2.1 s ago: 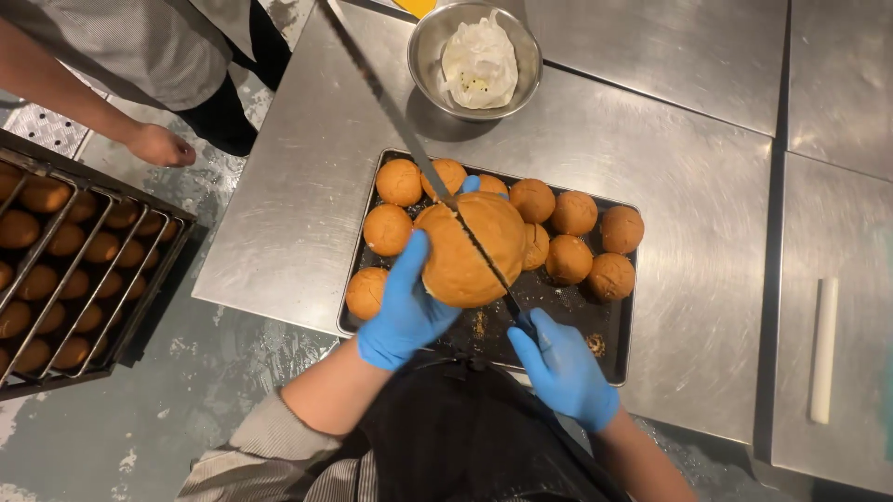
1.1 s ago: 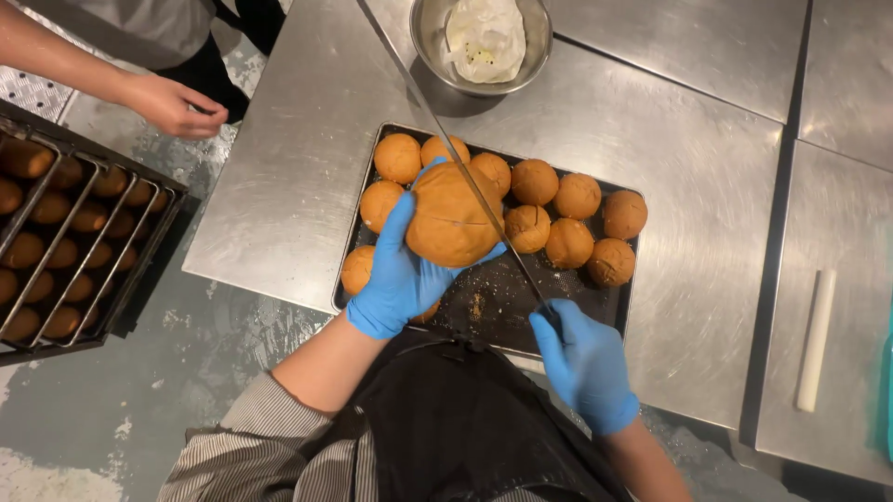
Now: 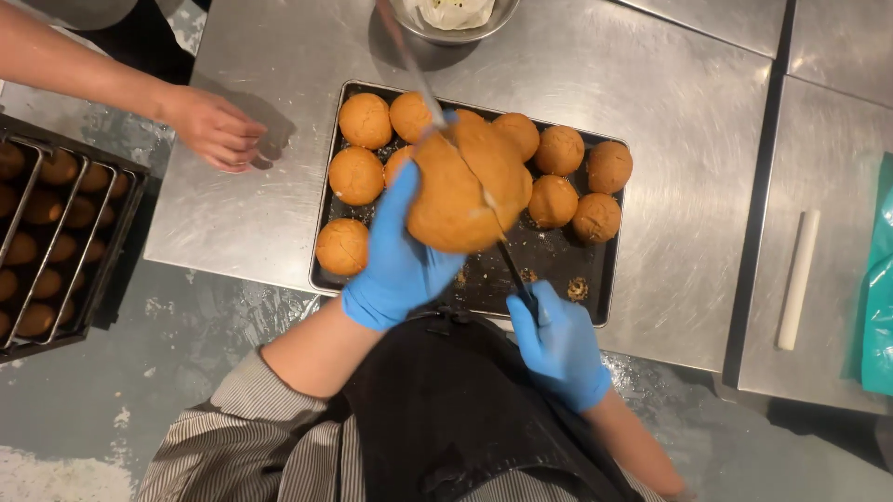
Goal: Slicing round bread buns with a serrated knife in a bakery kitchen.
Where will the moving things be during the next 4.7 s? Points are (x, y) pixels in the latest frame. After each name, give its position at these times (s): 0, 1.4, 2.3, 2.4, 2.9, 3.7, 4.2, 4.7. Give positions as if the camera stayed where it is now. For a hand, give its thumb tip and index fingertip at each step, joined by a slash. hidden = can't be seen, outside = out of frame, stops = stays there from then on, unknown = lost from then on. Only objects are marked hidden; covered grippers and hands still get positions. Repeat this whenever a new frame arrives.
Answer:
long serrated knife: (460, 160) (619, 165) (615, 179) (610, 176) (688, 210) (612, 212) stops
black baking tray of cut buns: (470, 204) (470, 204) (470, 204) (470, 204) (470, 204) (470, 204) (470, 205) (398, 184)
round bun with cuts: (466, 187) (613, 178) (615, 168) (614, 178) (517, 168) (474, 265) (515, 275) (464, 246)
round bun with cuts: (343, 247) (343, 247) (343, 247) (343, 247) (343, 247) (356, 256) (351, 254) (258, 251)
left hand: (406, 169)/(459, 137) (531, 169)/(556, 132) (540, 158)/(567, 137) (536, 169)/(565, 150) (460, 153)/(481, 153) (357, 267)/(332, 242) (329, 225)/(329, 236) (223, 219)/(263, 224)
right hand: (512, 302)/(521, 304) (566, 312)/(565, 302) (551, 329)/(552, 331) (548, 340)/(549, 339) (590, 355)/(584, 357) (454, 308)/(463, 277) (618, 289)/(614, 296) (599, 240)/(606, 244)

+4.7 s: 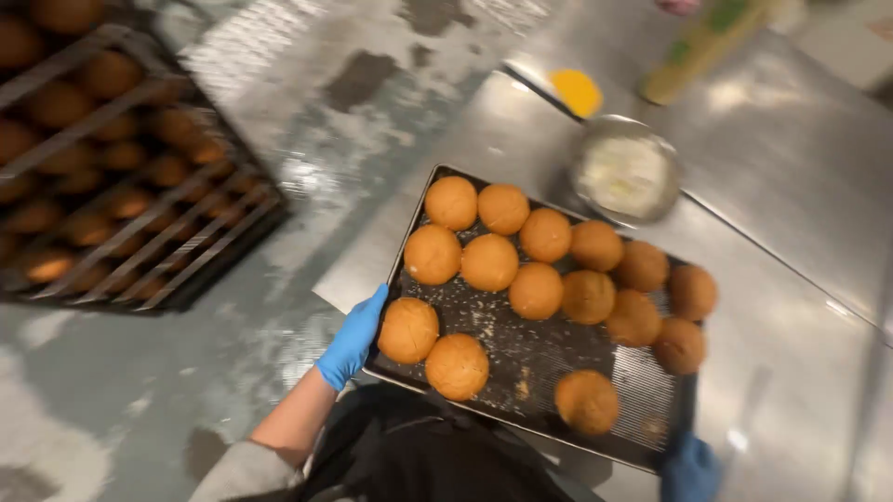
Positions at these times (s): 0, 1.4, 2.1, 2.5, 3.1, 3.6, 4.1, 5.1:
black baking tray of cut buns: (541, 321) (291, 47) (291, 47) (291, 47) hidden hidden hidden hidden
perforated baking tray of whole buns: hidden (326, 197) (311, 108) (389, 181) (587, 345) (580, 357) stops
round bun with cuts: (586, 402) (344, 15) (344, 15) hidden hidden hidden hidden hidden
round bun with cuts: (407, 330) (140, 112) (140, 112) hidden hidden hidden hidden hidden
round golden bun: hidden hidden hidden (192, 120) (558, 238) (590, 256) stops
round golden bun: hidden hidden hidden (260, 99) (569, 262) (576, 282) stops
round golden bun: hidden hidden hidden (355, 71) (630, 280) (641, 303) stops
round golden bun: hidden hidden hidden (415, 52) (660, 311) (645, 341) stops
round golden bun: hidden hidden hidden (468, 30) (707, 330) (684, 366) stops
round golden bun: hidden hidden hidden (250, 205) (555, 280) (598, 293) (598, 293) (523, 298)
round golden bun: hidden hidden hidden (339, 160) (596, 300) (625, 316) (625, 316) (565, 320)
round golden bun: hidden hidden hidden (391, 134) (613, 329) (606, 359) stops
round golden bun: hidden hidden hidden (457, 119) (652, 367) (628, 391) stops
round golden bun: hidden (214, 245) (161, 189) (273, 325) (469, 355) (502, 342) (463, 373) (463, 374)
round golden bun: hidden (275, 209) (240, 148) (371, 269) (534, 382) (526, 386) stops
round golden bun: hidden (320, 181) (304, 114) (438, 226) (585, 408) (565, 405) (556, 437) (548, 433)
left hand: (384, 291)/(403, 303) (185, 307)/(160, 296) (201, 364)/(192, 347) (200, 375)/(223, 347) (437, 347)/(443, 338) (515, 357)/(517, 331) (504, 393)/(487, 374) (519, 313)/(505, 301)
right hand: (688, 441)/(691, 447) (394, 139)/(379, 165) (378, 110)/(369, 111) (516, 231)/(513, 232) (621, 468)/(621, 457) (572, 449)/(568, 469) (548, 416)/(559, 414) (549, 324)/(555, 310)

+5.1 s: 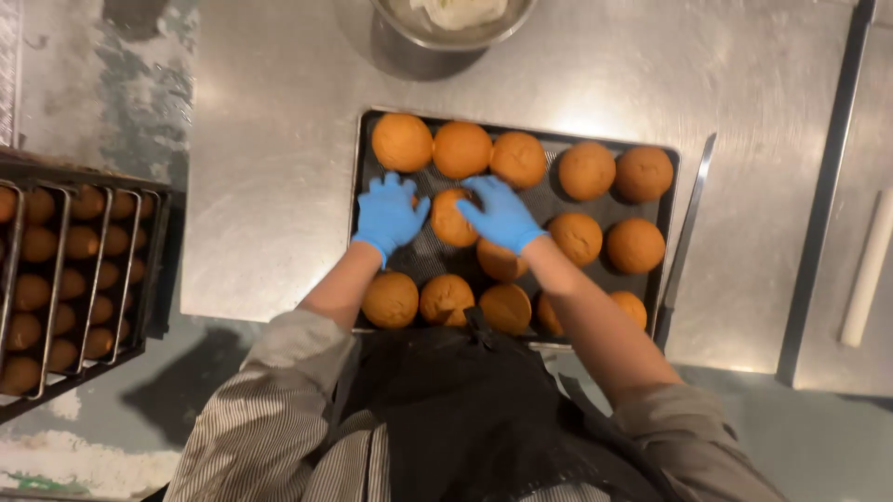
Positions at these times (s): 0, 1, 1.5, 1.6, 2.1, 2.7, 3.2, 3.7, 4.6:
long serrated knife: (687, 240) (687, 240) (687, 240) (687, 240) (687, 240) (687, 240) (687, 240) (687, 240) (683, 218)
round golden bun: (402, 142) (404, 144) (405, 155) (405, 155) (421, 184) (421, 186) (411, 186) (392, 177) (442, 260)
round golden bun: (462, 149) (462, 149) (473, 148) (474, 150) (465, 179) (514, 180) (541, 136) stops
round golden bun: (518, 160) (515, 161) (494, 209) (503, 209) (503, 209) (503, 209) (529, 199) (559, 174) (591, 170)
round golden bun: (586, 170) (586, 170) (586, 170) (586, 170) (595, 168) (632, 141) stops
round golden bun: (643, 173) (643, 173) (643, 173) (643, 173) (643, 173) (655, 180) (682, 163) stops
round golden bun: (395, 213) (416, 215) stops
left hand: (426, 203)/(407, 194) (429, 162)/(417, 150) (484, 173)/(472, 149) (485, 172)/(468, 145) (456, 157)/(433, 164) (531, 205)/(519, 185) (423, 178)/(401, 156) (374, 165)/(382, 155) (365, 239)/(454, 205)
right hand: (460, 206)/(465, 182) (457, 166)/(472, 137) (490, 175)/(501, 172) (523, 156)/(535, 157) (591, 152)/(604, 156) (658, 172)/(674, 168) (542, 200)/(548, 171) (534, 186)/(545, 152) (656, 298)/(667, 289)

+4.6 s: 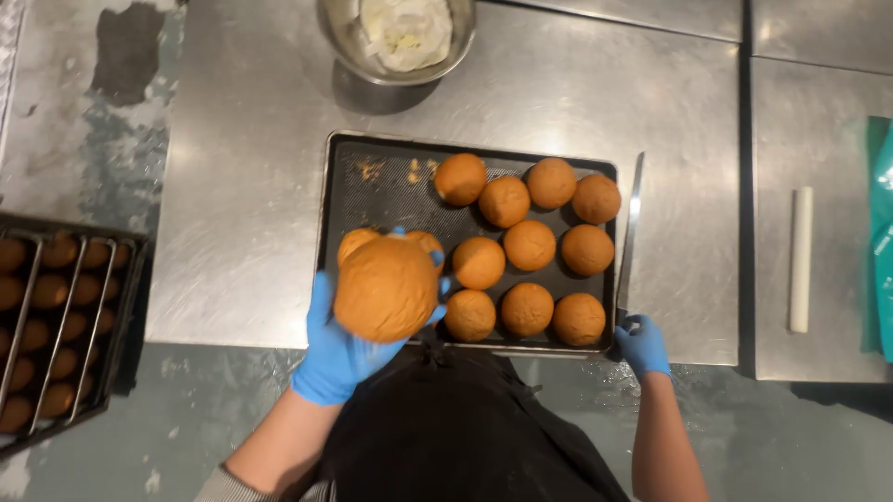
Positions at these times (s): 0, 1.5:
long serrated knife: (629, 251) (475, 204)
round golden bun: (386, 289) (464, 254)
left hand: (315, 273)/(398, 241) (427, 249)/(450, 205)
right hand: (615, 327)/(625, 318) (494, 354)/(503, 348)

